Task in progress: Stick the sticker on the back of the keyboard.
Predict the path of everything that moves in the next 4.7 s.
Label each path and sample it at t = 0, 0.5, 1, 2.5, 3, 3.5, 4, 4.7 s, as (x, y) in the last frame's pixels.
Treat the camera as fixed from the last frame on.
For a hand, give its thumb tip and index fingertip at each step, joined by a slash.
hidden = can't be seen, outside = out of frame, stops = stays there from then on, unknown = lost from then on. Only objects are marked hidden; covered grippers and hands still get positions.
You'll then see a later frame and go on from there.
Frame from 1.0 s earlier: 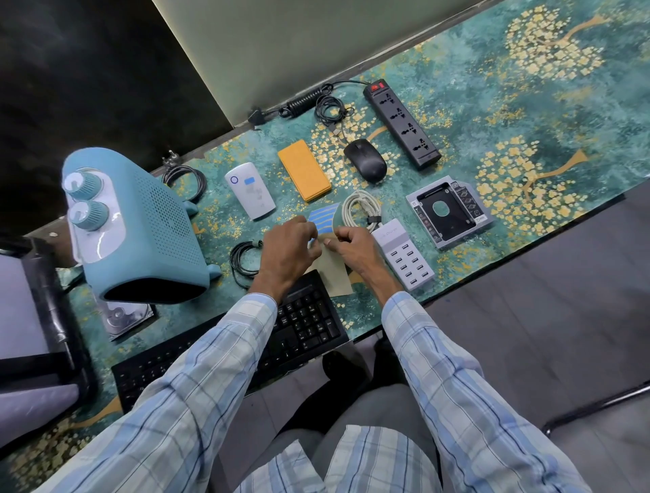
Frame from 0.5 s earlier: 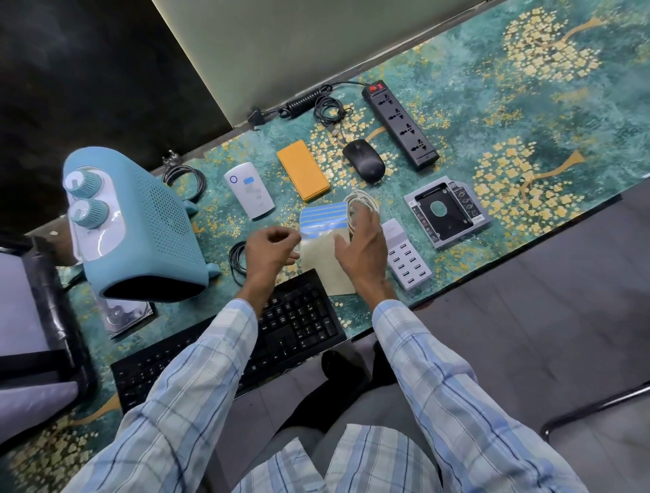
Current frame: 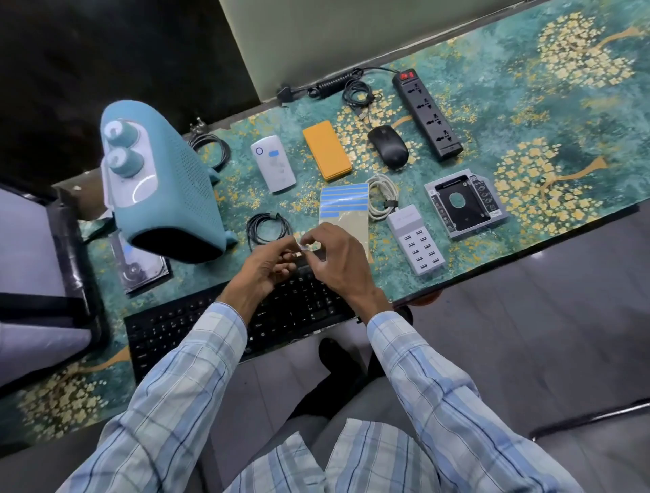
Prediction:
black keyboard: (242, 319) (242, 319) (245, 305) (221, 291) (219, 289) (220, 289) (216, 308) (232, 331)
small blue sticker: (302, 245) (272, 290) (276, 348) (229, 313) (219, 294) (220, 302) (222, 310) hidden
left hand: (300, 250)/(296, 251) (273, 292)/(265, 294) (248, 363)/(244, 288) (172, 312)/(199, 298) (171, 298)/(204, 285) (177, 297)/(209, 285) (181, 328)/(227, 299) (223, 381)/(240, 301)
right hand: (308, 251)/(305, 245) (279, 293)/(278, 290) (278, 350)/(280, 353) (235, 317)/(236, 321) (224, 296)/(225, 300) (217, 286)/(223, 293) (265, 294)/(268, 301) (310, 320)/(272, 315)

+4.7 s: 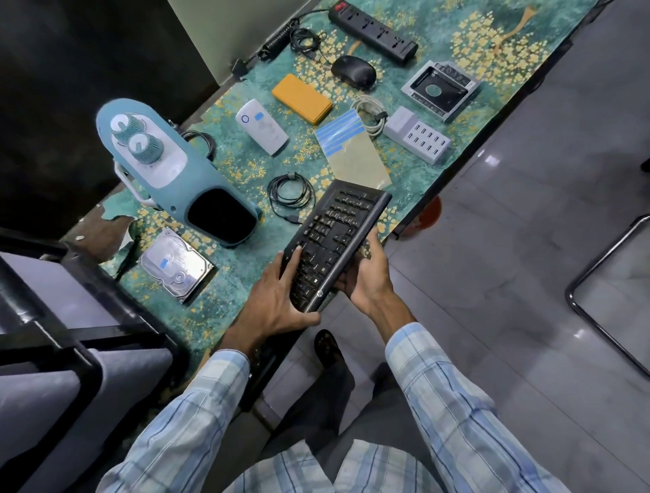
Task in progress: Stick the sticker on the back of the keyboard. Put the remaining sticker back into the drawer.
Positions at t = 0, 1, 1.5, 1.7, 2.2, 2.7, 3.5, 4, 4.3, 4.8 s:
black keyboard: (300, 283) (286, 276) (296, 278) stops
sheet of blue stickers: (352, 152) (352, 152) (352, 152) (356, 150) (350, 137) (243, 244) (128, 370) (105, 408) (103, 428) outside
lavender plastic drawer: (117, 396) (117, 396) (117, 396) (117, 396) (117, 396) (117, 396) (100, 422) (86, 442) (84, 457) (113, 489)
left hand: (319, 317)/(299, 246) (316, 315)/(285, 250) (358, 224)/(326, 190) (364, 190)/(337, 163) (327, 188)/(313, 169) (221, 301)/(212, 283) (113, 445)/(109, 446) (119, 457)/(109, 463) (135, 474)/(126, 474) outside
right hand: (370, 227)/(329, 250) (372, 228)/(381, 219) (383, 174)/(384, 164) (378, 157)/(381, 152) (370, 131)/(366, 136) (265, 237)/(263, 238) (151, 369)/(140, 372) (131, 411)/(110, 416) (103, 414)/(97, 421) (115, 485)/outside

